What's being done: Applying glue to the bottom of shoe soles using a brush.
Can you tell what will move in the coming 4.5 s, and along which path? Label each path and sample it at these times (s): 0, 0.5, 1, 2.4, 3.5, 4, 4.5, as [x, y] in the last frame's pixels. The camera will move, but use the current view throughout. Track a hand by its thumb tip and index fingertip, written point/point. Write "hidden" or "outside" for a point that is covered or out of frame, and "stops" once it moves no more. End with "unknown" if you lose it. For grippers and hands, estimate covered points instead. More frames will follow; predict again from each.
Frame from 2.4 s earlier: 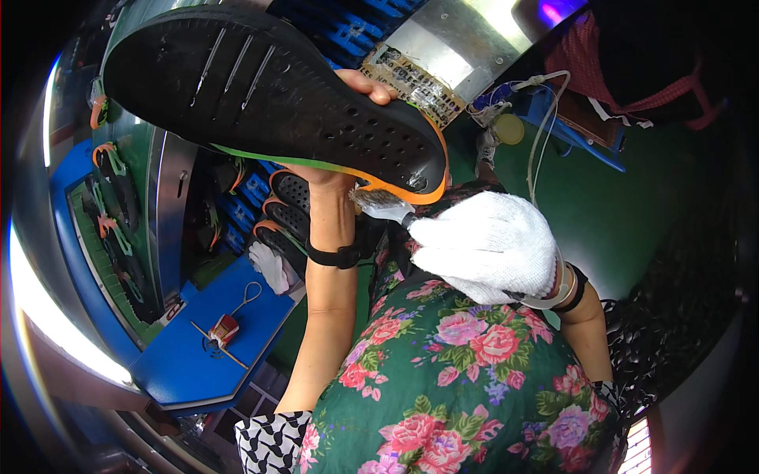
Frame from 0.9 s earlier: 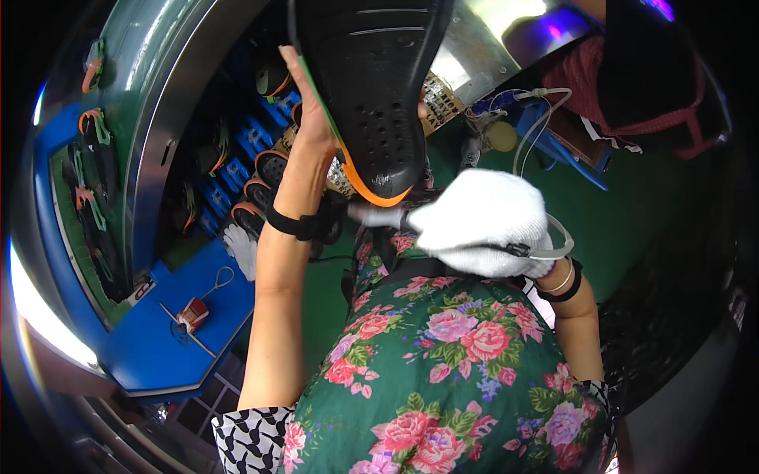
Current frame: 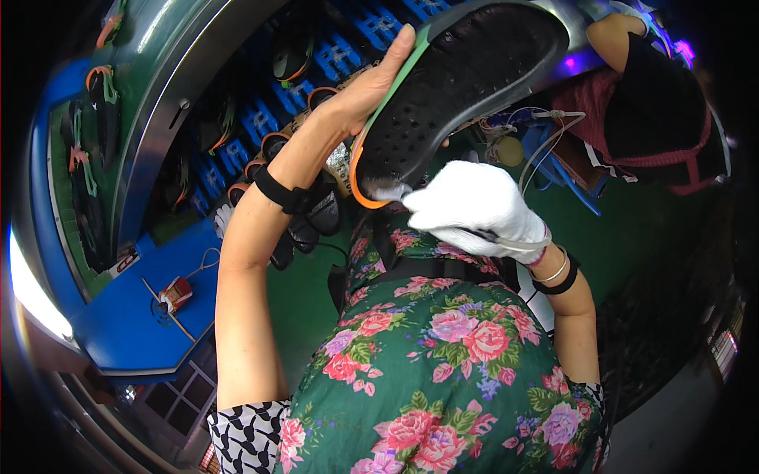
black shoe sole with orange and green trim: [448, 95] [433, 101] [410, 117] [407, 105] [352, 62] [326, 65] [326, 60]
glue brush with black handle: [401, 193] [413, 168] [446, 140] [434, 83] [382, 175] [405, 157] [380, 225]
left hand: [406, 31]/[450, 67] [401, 46]/[430, 81] [392, 119]/[426, 117] [363, 118]/[444, 116] [320, 94]/[438, 69] [282, 80]/[400, 34] [268, 82]/[371, 24]
right hand: [430, 225]/[421, 219] [444, 199]/[436, 189] [471, 177]/[471, 159] [447, 177]/[441, 143] [416, 226]/[406, 217] [433, 217]/[430, 203] [416, 249]/[408, 242]

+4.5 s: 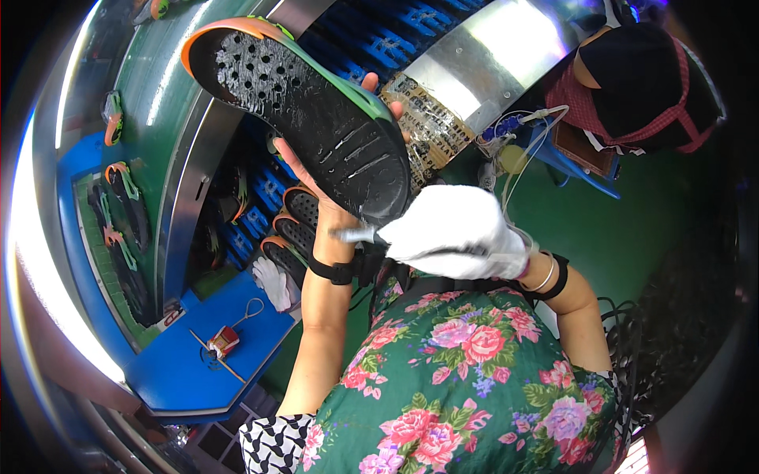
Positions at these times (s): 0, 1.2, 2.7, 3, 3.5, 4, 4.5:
black shoe sole with orange and green trim: [306, 116] [374, 125] [303, 137] [222, 179] [149, 186] [136, 124] [105, 124]
glue brush with black handle: [370, 235] [380, 249] [379, 237] [454, 171] [440, 145] [411, 153] [433, 141]
black shoe sole with orange and green trim: hidden hidden outside outside outside outside [175, 2]
left hand: [267, 142]/[332, 78] [331, 110]/[368, 106] [285, 146]/[371, 133] [244, 197]/[294, 182] [165, 235]/[205, 151] [154, 157]/[165, 109] outside
right hand: [409, 252]/[393, 243] [424, 270]/[404, 268] [425, 246]/[414, 236] [492, 174]/[486, 159] [470, 147]/[459, 131] [437, 152]/[428, 139] [457, 145]/[445, 135]

